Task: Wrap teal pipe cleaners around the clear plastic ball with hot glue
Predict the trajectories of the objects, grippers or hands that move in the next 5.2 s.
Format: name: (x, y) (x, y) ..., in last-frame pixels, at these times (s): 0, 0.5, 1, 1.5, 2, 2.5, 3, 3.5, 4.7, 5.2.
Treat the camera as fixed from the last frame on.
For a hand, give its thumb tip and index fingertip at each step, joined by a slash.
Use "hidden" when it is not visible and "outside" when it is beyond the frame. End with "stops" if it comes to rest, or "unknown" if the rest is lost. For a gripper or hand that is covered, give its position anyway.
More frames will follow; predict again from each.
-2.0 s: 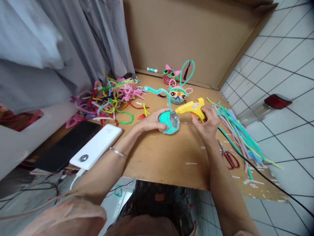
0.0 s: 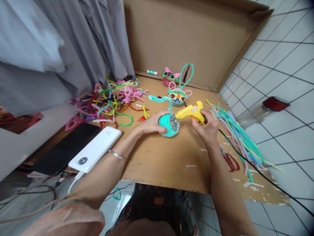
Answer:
yellow hot glue gun: (192, 111) (198, 109) (201, 120) (204, 124) stops
teal pipe cleaner: (162, 100) (163, 97) (166, 97) (185, 114) (208, 124) (201, 132) (199, 135) (196, 137) (190, 141) (190, 140)
right hand: (193, 119)/(196, 114) (197, 117)/(200, 114) (200, 123)/(205, 125) (174, 115)/(173, 109) (179, 119)/(177, 120) (177, 123)/(174, 124) (175, 124)/(172, 125) (174, 124)/(171, 126) (173, 125)/(169, 124) (173, 125)/(170, 123)

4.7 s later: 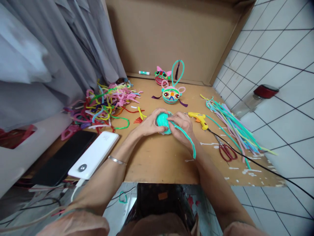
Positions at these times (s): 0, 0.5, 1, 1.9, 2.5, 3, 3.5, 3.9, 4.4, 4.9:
teal pipe cleaner: (187, 136) (187, 135) (187, 135) (186, 134) (188, 135) (188, 135) (187, 134) (187, 134) (190, 131) (176, 122)
right hand: (169, 123)/(165, 122) (169, 122)/(165, 121) (170, 122)/(166, 121) (169, 122)/(165, 121) (170, 121)/(165, 120) (169, 122)/(165, 121) (169, 122)/(165, 120) (169, 122)/(165, 120) (168, 123)/(172, 107) (168, 125)/(171, 110)

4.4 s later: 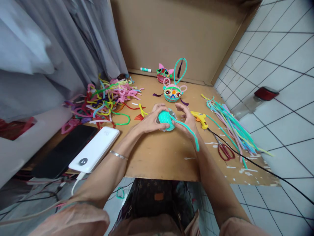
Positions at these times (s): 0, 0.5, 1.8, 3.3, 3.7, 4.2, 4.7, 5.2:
teal pipe cleaner: (190, 130) (177, 120) (152, 94) stops
right hand: (170, 120)/(174, 105) (169, 122)/(172, 109) (184, 112)/(187, 122) (181, 112)/(184, 122) stops

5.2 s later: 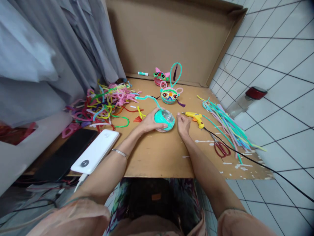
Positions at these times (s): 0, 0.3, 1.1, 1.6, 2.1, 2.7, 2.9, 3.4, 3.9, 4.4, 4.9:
yellow hot glue gun: (195, 117) (195, 117) (195, 117) (195, 117) (195, 117) (195, 117) (195, 117) (195, 117) (194, 115) (189, 104) (184, 105)
teal pipe cleaner: (149, 97) (149, 97) (150, 97) (150, 96) (150, 97) (152, 97) (152, 97) (150, 95) (153, 97) (155, 98) (155, 99)
right hand: (179, 113)/(181, 122) (178, 113)/(180, 122) (178, 113)/(180, 122) (178, 113)/(179, 122) (178, 113)/(179, 122) (180, 114)/(180, 120) (180, 114)/(178, 117) (182, 112)/(180, 118) (192, 118)/(200, 118) (186, 110)/(192, 106) (182, 111)/(188, 106)

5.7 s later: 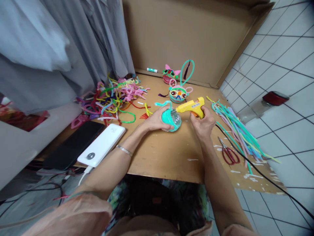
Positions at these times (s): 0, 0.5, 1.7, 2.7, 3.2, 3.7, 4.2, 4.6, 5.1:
yellow hot glue gun: (193, 107) (194, 107) (194, 107) (194, 107) (193, 108) (194, 108) (200, 110) (199, 118) (200, 123)
teal pipe cleaner: (166, 103) (166, 106) (166, 108) (165, 109) (165, 109) (165, 109) (164, 104) (165, 100) (175, 101)
right hand: (192, 113)/(197, 107) (193, 113)/(197, 107) (194, 115)/(198, 108) (194, 115)/(198, 108) (193, 115)/(196, 109) (193, 115)/(197, 109) (195, 114)/(200, 115) (198, 119)/(204, 120) (176, 101)/(174, 105)

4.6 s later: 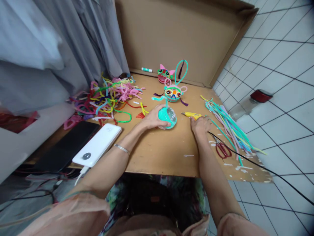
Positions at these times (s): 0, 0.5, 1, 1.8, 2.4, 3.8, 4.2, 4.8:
teal pipe cleaner: (161, 98) (170, 99) (174, 103) (187, 123) (184, 125) stops
right hand: (192, 117)/(198, 118) (171, 100)/(169, 103) (171, 105)/(169, 108) (174, 118)/(176, 118) (173, 120)/(175, 121) stops

